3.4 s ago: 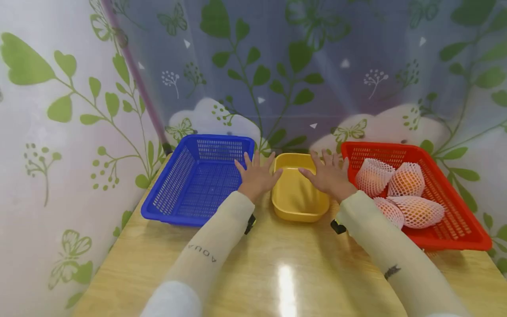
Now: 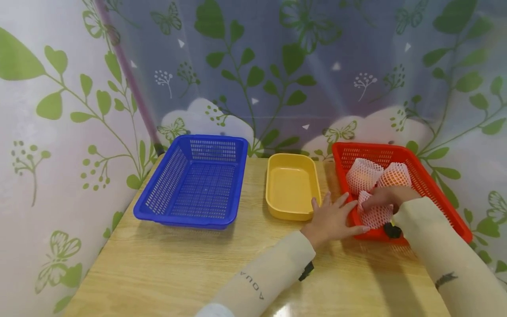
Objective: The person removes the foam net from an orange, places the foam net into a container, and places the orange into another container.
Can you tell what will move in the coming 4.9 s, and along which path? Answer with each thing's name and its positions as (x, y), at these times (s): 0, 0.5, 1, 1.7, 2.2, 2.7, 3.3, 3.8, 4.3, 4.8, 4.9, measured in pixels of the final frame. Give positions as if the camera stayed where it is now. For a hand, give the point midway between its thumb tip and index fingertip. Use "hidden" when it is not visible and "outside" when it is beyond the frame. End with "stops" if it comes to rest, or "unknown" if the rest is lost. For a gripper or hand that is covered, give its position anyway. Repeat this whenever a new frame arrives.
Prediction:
orange: (375, 212) (377, 208) (375, 198) (354, 181) (330, 186) (303, 209) (284, 235) (280, 250) (284, 255) (280, 257) (279, 257)
white foam net: (375, 210) (375, 205) (375, 196) (355, 184) (330, 189) (303, 212) (284, 236) (280, 251) (284, 256) (280, 259) (279, 259)
left hand: (358, 211) (358, 211) (357, 206) (336, 182) (320, 179) (298, 202) (283, 227) (278, 242) stops
right hand: (361, 197) (361, 190) (366, 183) (353, 174) (332, 180) (307, 205) (287, 230) (283, 243) stops

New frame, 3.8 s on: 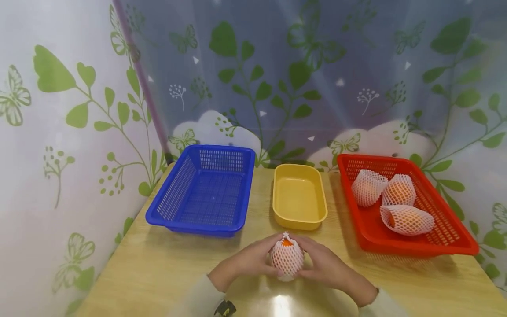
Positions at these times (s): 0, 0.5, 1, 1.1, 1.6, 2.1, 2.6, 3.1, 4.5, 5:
orange: (287, 256) (290, 261) (287, 264) (286, 264) (289, 263) (289, 264) (292, 264) (294, 264) (298, 270) (298, 270)
white foam net: (287, 257) (290, 262) (287, 266) (286, 266) (289, 264) (289, 263) (292, 262) (294, 263) (298, 268) (298, 268)

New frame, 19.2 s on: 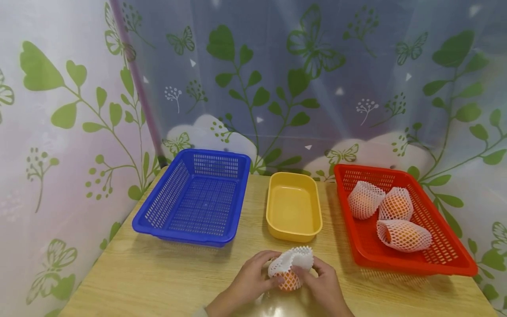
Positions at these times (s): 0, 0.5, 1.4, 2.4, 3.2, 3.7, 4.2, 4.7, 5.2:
white foam net: (291, 265) (290, 266) (292, 266) (288, 264) (288, 263) (290, 256) (306, 238) (318, 217) (314, 208)
right hand: (292, 258) (289, 261) (289, 264) (287, 261) (287, 266) (290, 261) (305, 242) (317, 222) (316, 216)

